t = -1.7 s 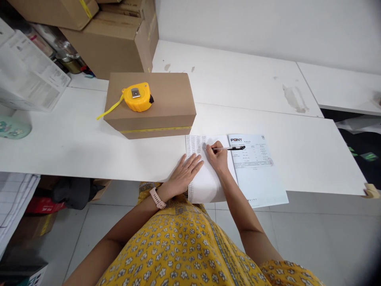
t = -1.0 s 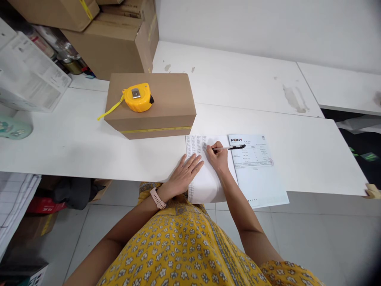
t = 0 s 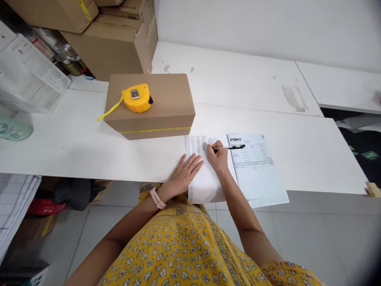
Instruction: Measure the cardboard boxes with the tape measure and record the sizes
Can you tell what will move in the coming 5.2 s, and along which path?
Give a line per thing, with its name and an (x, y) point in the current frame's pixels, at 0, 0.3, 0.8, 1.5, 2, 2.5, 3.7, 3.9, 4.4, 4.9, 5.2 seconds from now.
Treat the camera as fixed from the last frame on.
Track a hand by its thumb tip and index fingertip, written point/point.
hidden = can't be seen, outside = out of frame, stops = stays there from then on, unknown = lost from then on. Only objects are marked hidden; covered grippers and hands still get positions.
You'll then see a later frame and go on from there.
yellow tape measure: (137, 98) (137, 98) (137, 98) (137, 98) (137, 98) (137, 98) (156, 130) (139, 123) (73, 95) (81, 95) (80, 94)
black and clear pen: (229, 147) (229, 147) (229, 147) (230, 147) (230, 147) (207, 151) (202, 176) stops
left hand: (187, 175)/(202, 163) (187, 175)/(204, 162) (188, 175)/(202, 163) (187, 175)/(203, 162) (187, 175)/(203, 162) (182, 167)/(195, 154) (153, 132)/(154, 117) (131, 120)/(135, 108) (66, 80)/(74, 89) (73, 82)/(85, 91) (74, 84)/(80, 90)
right hand: (208, 145)/(213, 151) (208, 146)/(212, 151) (209, 145)/(212, 151) (210, 145)/(213, 150) (211, 144)/(215, 150) (220, 148)/(212, 137) (188, 117)/(170, 131) (178, 105)/(175, 119) (194, 88)/(195, 99) (181, 91)/(187, 101) (184, 92)/(188, 98)

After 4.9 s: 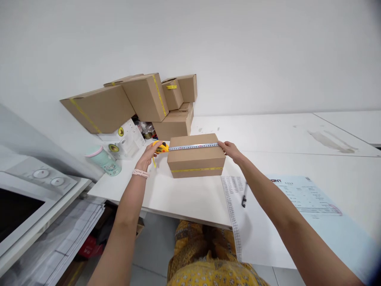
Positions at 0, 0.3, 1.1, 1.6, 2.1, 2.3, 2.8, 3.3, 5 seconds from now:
yellow tape measure: (160, 148) (160, 147) (209, 177) (207, 183) (171, 184) (170, 181) (187, 177) (202, 189) (209, 228)
small cardboard box with yellow tape: (196, 156) (196, 156) (196, 156) (196, 156) (196, 156) (196, 156) (199, 147) (199, 144) (199, 153)
left hand: (163, 142)/(163, 145) (164, 143)/(162, 145) (212, 164)/(212, 171) (211, 170)/(212, 175) (180, 182)/(172, 175) (174, 175)/(169, 171) (193, 176)/(189, 166) (209, 184)/(207, 179) unknown
right hand: (217, 142)/(222, 148) (219, 143)/(222, 146) (194, 134)/(197, 136) (196, 136)/(198, 138) (224, 136)/(220, 139) (224, 153)/(220, 146) (216, 130)/(215, 134) (215, 129)/(204, 123) (248, 163)/(240, 154)

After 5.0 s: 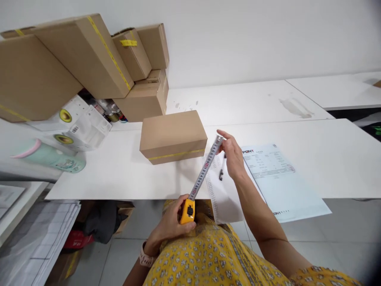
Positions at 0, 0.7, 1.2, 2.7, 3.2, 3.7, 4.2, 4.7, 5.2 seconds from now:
yellow tape measure: (188, 211) (166, 153) (158, 127) stops
black and clear pen: (223, 167) (223, 167) (249, 162) (241, 160) stops
right hand: (224, 141)/(216, 131) (225, 161)/(229, 160) (241, 161)/(238, 156) (222, 161)/(228, 166) stops

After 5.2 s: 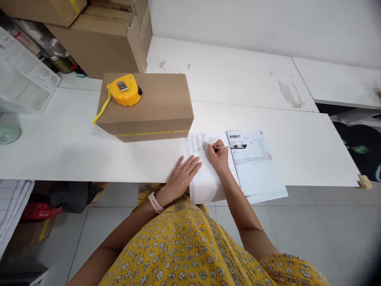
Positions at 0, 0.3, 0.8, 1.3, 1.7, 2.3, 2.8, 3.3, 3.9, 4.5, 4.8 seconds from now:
yellow tape measure: (125, 91) (125, 91) (125, 91) (125, 91) (125, 91) (125, 91) (125, 91) (125, 91) (125, 91) (128, 91) (146, 117)
black and clear pen: (230, 147) (230, 147) (230, 147) (230, 147) (230, 146) (232, 147) (231, 146) (231, 146) (212, 154) (200, 156) (200, 156)
left hand: (185, 175)/(201, 164) (186, 174)/(201, 164) (186, 175)/(201, 164) (185, 175)/(201, 164) (185, 175)/(201, 164) (184, 174)/(201, 164) (185, 175)/(201, 164) (184, 175)/(201, 164) (185, 177)/(200, 166) (140, 103)/(128, 81) (146, 122)/(136, 101)
right hand: (208, 145)/(213, 150) (208, 146)/(213, 150) (209, 145)/(213, 150) (209, 145)/(214, 150) (209, 145)/(214, 149) (210, 145)/(215, 149) (209, 145)/(214, 150) (210, 145)/(214, 150) (215, 145)/(208, 140) (222, 162)/(221, 152) (210, 160)/(204, 153)

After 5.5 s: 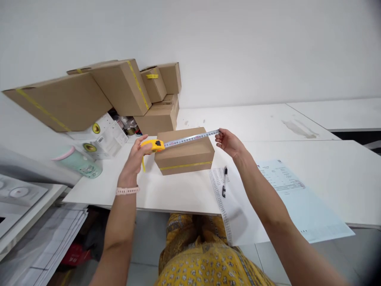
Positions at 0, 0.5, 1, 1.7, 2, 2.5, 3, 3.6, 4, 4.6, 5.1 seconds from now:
yellow tape measure: (153, 146) (145, 143) (146, 145) (176, 170) (192, 176) (194, 180) (188, 180) (151, 168) (178, 181) (194, 203) (198, 203)
left hand: (152, 145)/(149, 137) (143, 138)/(144, 140) (144, 138)/(146, 141) (178, 170)/(174, 163) (194, 172)/(196, 171) (195, 170)/(197, 171) (188, 176)/(187, 170) (155, 168)/(150, 159) (182, 183)/(175, 168) (198, 200)/(196, 190) (204, 202)/(200, 190)
right hand: (216, 130)/(219, 136) (204, 136)/(209, 141) (204, 136)/(208, 141) (203, 120)/(204, 123) (184, 125)/(184, 129) (183, 131)/(183, 133) (186, 120)/(187, 125) (208, 134)/(207, 134) (206, 124)/(202, 128) (203, 130)/(191, 126) (202, 130)/(191, 128)

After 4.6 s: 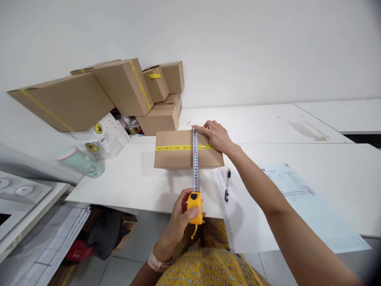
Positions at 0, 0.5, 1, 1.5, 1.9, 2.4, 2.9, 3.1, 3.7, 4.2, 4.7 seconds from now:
yellow tape measure: (195, 207) (199, 208) (200, 208) (195, 216) (200, 221) (204, 217) (182, 173) (180, 152) (178, 147) stops
small cardboard box with yellow tape: (189, 149) (189, 149) (188, 149) (186, 161) (184, 156) stops
black and clear pen: (227, 186) (227, 186) (227, 186) (227, 186) (227, 186) (227, 186) (227, 186) (237, 186) (254, 179) (242, 176) (236, 175)
left hand: (199, 206)/(197, 194) (205, 208)/(201, 194) (206, 209)/(202, 195) (199, 226)/(193, 196) (208, 234)/(202, 204) (213, 233)/(195, 191) (192, 184)/(178, 160) (186, 160)/(182, 142) (217, 195)/(219, 188) (217, 208)/(225, 199) (215, 210)/(226, 199)
right hand: (206, 132)/(193, 127) (205, 132)/(193, 129) (205, 132)/(193, 130) (200, 148)/(202, 140) (218, 160)/(212, 156) (213, 189)/(211, 192) (230, 174)/(236, 178) (229, 176)/(229, 173) (238, 178)/(234, 187) (225, 183)/(229, 185) (224, 183)/(228, 188)

